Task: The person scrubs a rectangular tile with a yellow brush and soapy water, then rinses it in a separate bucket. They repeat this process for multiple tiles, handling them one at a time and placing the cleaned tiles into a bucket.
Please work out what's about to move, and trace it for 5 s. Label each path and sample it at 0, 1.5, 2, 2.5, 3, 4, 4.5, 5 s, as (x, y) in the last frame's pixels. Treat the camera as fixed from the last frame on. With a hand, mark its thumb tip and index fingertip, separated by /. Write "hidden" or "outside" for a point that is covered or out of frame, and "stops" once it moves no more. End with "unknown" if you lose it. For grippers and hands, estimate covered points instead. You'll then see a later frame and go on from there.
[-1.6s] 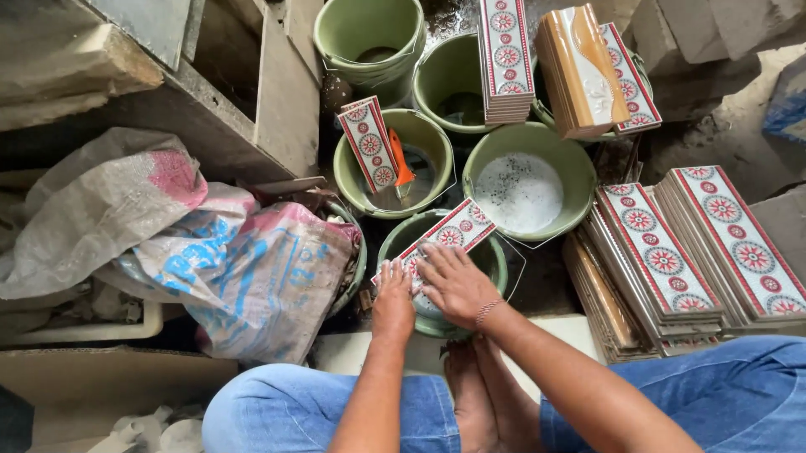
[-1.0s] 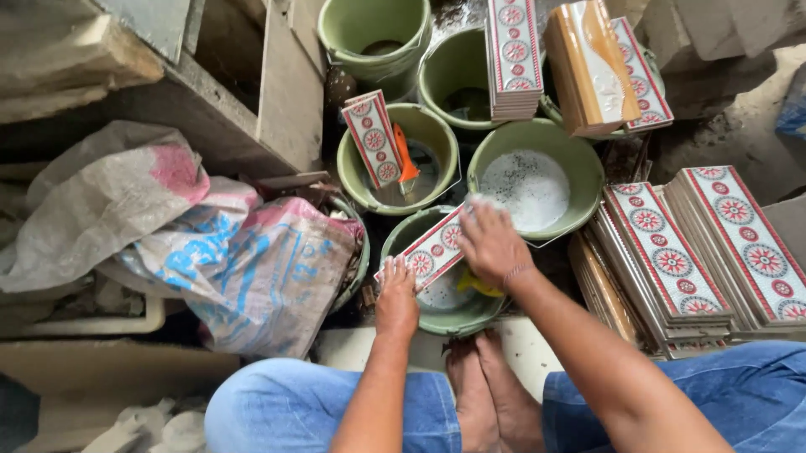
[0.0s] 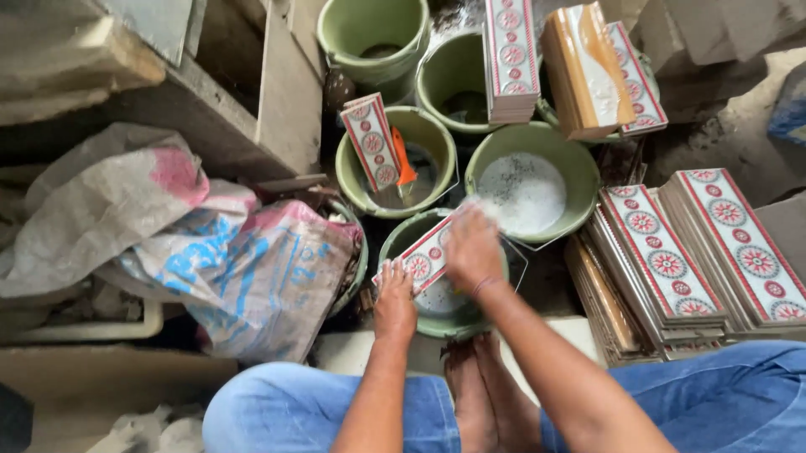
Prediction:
red and white patterned tile: (431, 252) (439, 245) (438, 253) (404, 251) (409, 236) (381, 226) (431, 240) (435, 244)
gray scrubbing cloth: (476, 210) (477, 242) (498, 224) (433, 299) (435, 277) (426, 262) (456, 205) (460, 171)
left hand: (418, 290)/(410, 270) (450, 290)/(422, 239) (464, 269)/(428, 233) (395, 233)/(413, 248) (391, 223)/(411, 242) (363, 226)/(377, 224) (416, 219)/(419, 238) (424, 216)/(427, 240)
right hand: (448, 234)/(454, 210) (467, 253)/(472, 237) (507, 198)/(509, 184) (422, 308)/(417, 274) (427, 293)/(431, 253) (419, 280)/(415, 246) (440, 218)/(444, 192) (438, 180)/(447, 163)

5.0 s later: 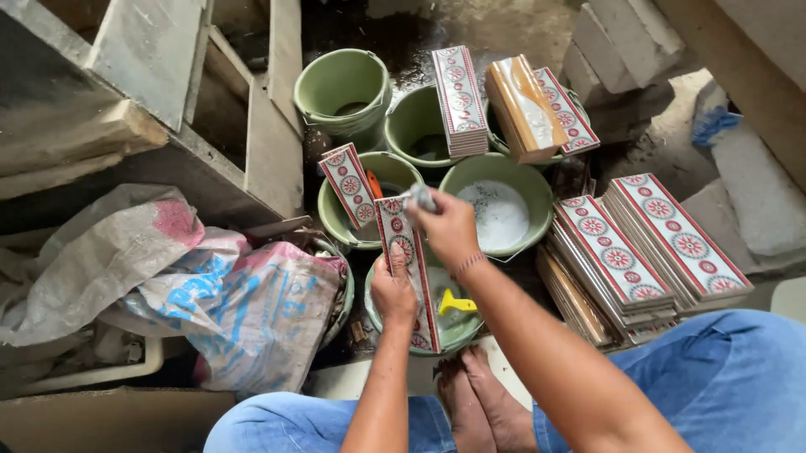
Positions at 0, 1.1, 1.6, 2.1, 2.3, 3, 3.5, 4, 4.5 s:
red and white patterned tile: (408, 267) (382, 261) (426, 277) (424, 284) (413, 252) (341, 229) (349, 221) (380, 245) (385, 251)
gray scrubbing cloth: (421, 199) (440, 257) (447, 211) (480, 229) (496, 219) (463, 227) (458, 238) (418, 250) (403, 220)
left hand: (394, 242)/(401, 265) (367, 246)/(375, 263) (430, 263)/(403, 283) (445, 263)/(410, 277) (393, 255)/(344, 269) (328, 221)/(346, 206) (339, 206)/(351, 193) (381, 232)/(371, 238) (380, 224)/(376, 236)
right hand: (402, 208)/(409, 194) (436, 268)/(437, 252) (442, 232)/(438, 213) (467, 245)/(466, 231) (481, 227)/(481, 212) (461, 239)/(467, 214) (462, 242)/(462, 224) (406, 269)/(412, 235) (394, 237)/(397, 203)

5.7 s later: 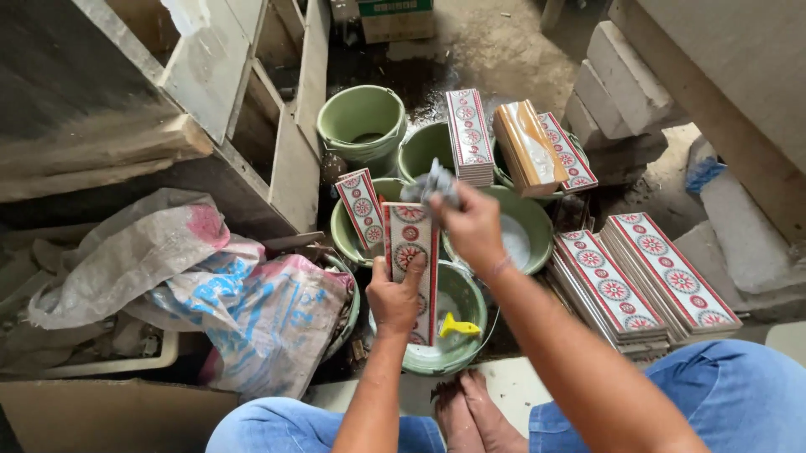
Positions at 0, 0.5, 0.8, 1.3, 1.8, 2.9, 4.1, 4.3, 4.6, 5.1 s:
red and white patterned tile: (411, 269) (409, 271) (416, 272) (392, 267) (466, 198) (462, 226) (455, 227) (460, 228) stops
gray scrubbing cloth: (432, 187) (451, 227) (440, 211) (427, 323) stops
left hand: (426, 257)/(401, 273) (437, 268)/(397, 279) (442, 271)/(400, 278) (393, 246)/(383, 269) (441, 208)/(410, 194) (439, 213)/(444, 224) (437, 212)/(443, 221) (439, 212)/(445, 219) (451, 220)/(443, 218) (433, 233)/(444, 199)
right hand: (429, 200)/(427, 201) (461, 235)/(447, 213) (450, 222)/(437, 199) (435, 299)/(439, 269) (476, 196)/(474, 188) (500, 226)/(507, 238) (480, 203)/(464, 212) (497, 240)/(503, 242) (481, 204)/(470, 215) (495, 232)/(503, 243)

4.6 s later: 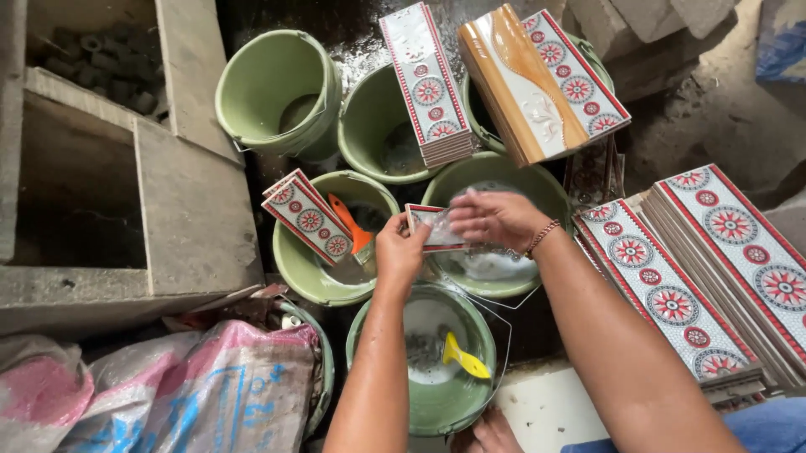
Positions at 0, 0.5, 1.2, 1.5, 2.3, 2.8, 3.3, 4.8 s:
red and white patterned tile: (437, 228) (438, 236) (441, 238) (432, 238) (411, 221) (440, 141) (443, 121) (425, 65)
left hand: (427, 222)/(417, 217) (403, 257)/(409, 206) (418, 239)/(416, 233) (409, 240)/(410, 234) (342, 226)/(343, 214) (399, 194)/(392, 181) (423, 248)/(410, 222) (369, 226)/(371, 233)
right hand: (464, 192)/(453, 204) (492, 202)/(505, 210) (463, 201)/(457, 213) (460, 202)/(454, 214) (467, 266)/(465, 199) (440, 204)/(449, 212) (438, 183)/(482, 146) (402, 163)/(394, 121)

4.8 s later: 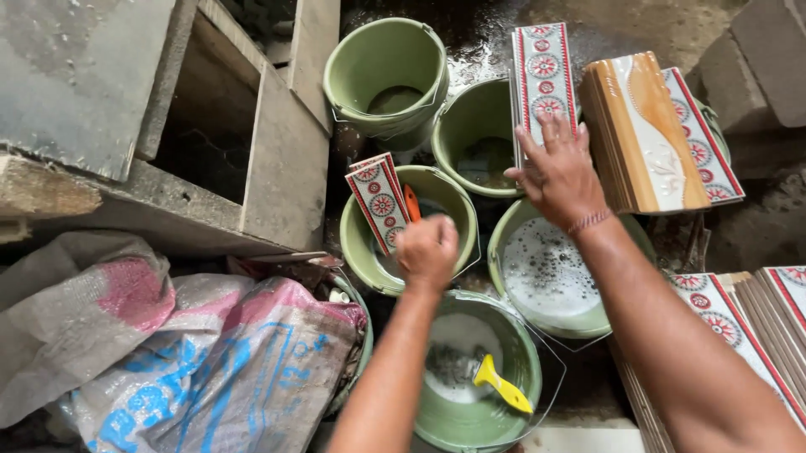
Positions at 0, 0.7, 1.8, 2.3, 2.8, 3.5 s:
orange-handled brush: (412, 206) (420, 216) (400, 253) (371, 175) (400, 254) (388, 236)
left hand: (450, 223)/(448, 230) (409, 268)/(380, 241) (398, 284)/(371, 248) stops
right hand: (507, 172)/(516, 129) (410, 237)/(431, 198) (408, 257)/(400, 253) (375, 179)/(374, 171) (411, 259)/(401, 259) (388, 240)/(397, 242)

